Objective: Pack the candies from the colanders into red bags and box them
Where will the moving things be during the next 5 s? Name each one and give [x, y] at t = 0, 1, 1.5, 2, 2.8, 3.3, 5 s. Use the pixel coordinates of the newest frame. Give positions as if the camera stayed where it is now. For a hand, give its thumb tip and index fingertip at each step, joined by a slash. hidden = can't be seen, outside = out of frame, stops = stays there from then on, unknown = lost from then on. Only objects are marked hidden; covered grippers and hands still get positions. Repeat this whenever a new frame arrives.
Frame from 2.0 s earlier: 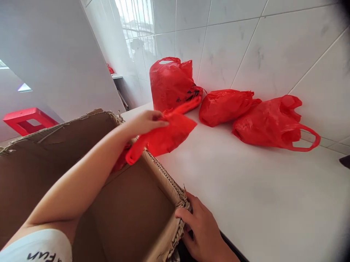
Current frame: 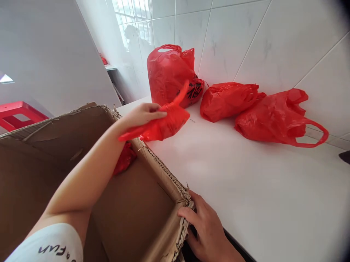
small knotted red bag: [167, 122] [128, 163] [123, 159] [123, 159] [123, 159] [123, 159] hidden
small knotted red bag: hidden [158, 126] [158, 126] [158, 126] [124, 107] [131, 173] hidden
large cardboard box: [93, 189] [93, 191] [95, 187] [97, 183] [89, 188] [89, 189] hidden
left hand: [165, 115]/[161, 118] [133, 158]/[132, 158] [133, 164]/[133, 164] [126, 142]/[122, 144] [115, 106]/[123, 108] [129, 168]/[128, 169] [309, 169]/[303, 160]
right hand: [194, 229]/[179, 215] [191, 227]/[178, 215] [191, 225]/[178, 214] [192, 227]/[178, 214] [194, 227]/[178, 214] [191, 225]/[177, 214] outside

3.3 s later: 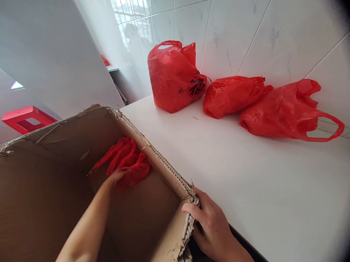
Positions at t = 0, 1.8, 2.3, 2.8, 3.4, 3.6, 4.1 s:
left hand: [133, 167]/[133, 168] [319, 164]/[313, 155] outside outside unknown
right hand: [196, 223]/[182, 211] outside outside outside unknown

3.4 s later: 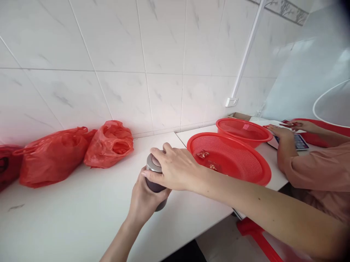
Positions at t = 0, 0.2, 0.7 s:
dark purple thermos: [157, 188] [156, 204] [158, 206]
steel thermos lid: [155, 162] [150, 183] [150, 203]
left hand: [171, 184]/[158, 168] [171, 200]/[163, 176] [172, 212]/[162, 182]
right hand: [143, 175]/[153, 156] [148, 192]/[146, 168] [175, 205]/[150, 181]

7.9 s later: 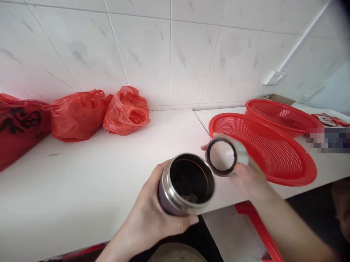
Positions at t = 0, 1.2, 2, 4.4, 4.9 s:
dark purple thermos: [182, 189] [183, 181] [180, 173] [187, 102] [187, 102]
steel thermos lid: hidden [183, 169] [180, 162] [189, 89] [189, 89]
red bag stuffed with spare bags: [126, 111] [126, 111] [126, 111] [138, 120] [149, 119]
left hand: [199, 218]/[181, 163] [189, 205]/[181, 166] [184, 193]/[178, 157] [150, 147]/[130, 133] unknown

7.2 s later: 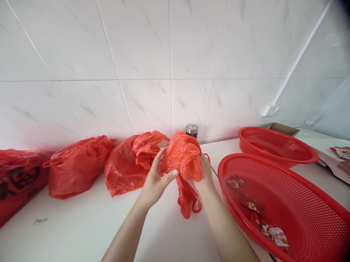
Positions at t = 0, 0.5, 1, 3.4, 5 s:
thin red plastic bag: [183, 155] [158, 172] [170, 194] hidden [187, 230]
crumpled empty red bags: [188, 196] [196, 169] stops
red patterned candy packet: [235, 182] [235, 182] [235, 182] [235, 182] [181, 219]
red patterned candy packet: [251, 205] [251, 205] [251, 205] [247, 200] [213, 239]
red and white candy packet: [272, 234] [272, 234] [272, 234] [272, 234] [235, 185]
left hand: [173, 167]/[168, 150] [121, 161]/[119, 161] [157, 182]/[154, 165] unknown
right hand: [192, 149]/[188, 150] [202, 149]/[204, 147] [186, 183]/[182, 175] [250, 210]/[237, 176] [236, 182]/[233, 178]

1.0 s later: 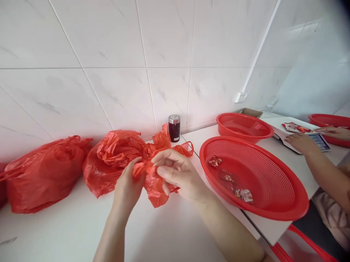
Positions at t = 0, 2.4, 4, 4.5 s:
thin red plastic bag: [155, 180] hidden [175, 209] [174, 214]
red patterned candy packet: [215, 162] [215, 162] [172, 204] [170, 203]
red patterned candy packet: [227, 178] [225, 175] [198, 211] [196, 213]
red and white candy packet: [243, 194] [243, 194] [214, 164] [179, 218]
right hand: [165, 164]/[161, 158] [226, 182]/[216, 157] [215, 162]/[212, 158] [199, 193]/[190, 165]

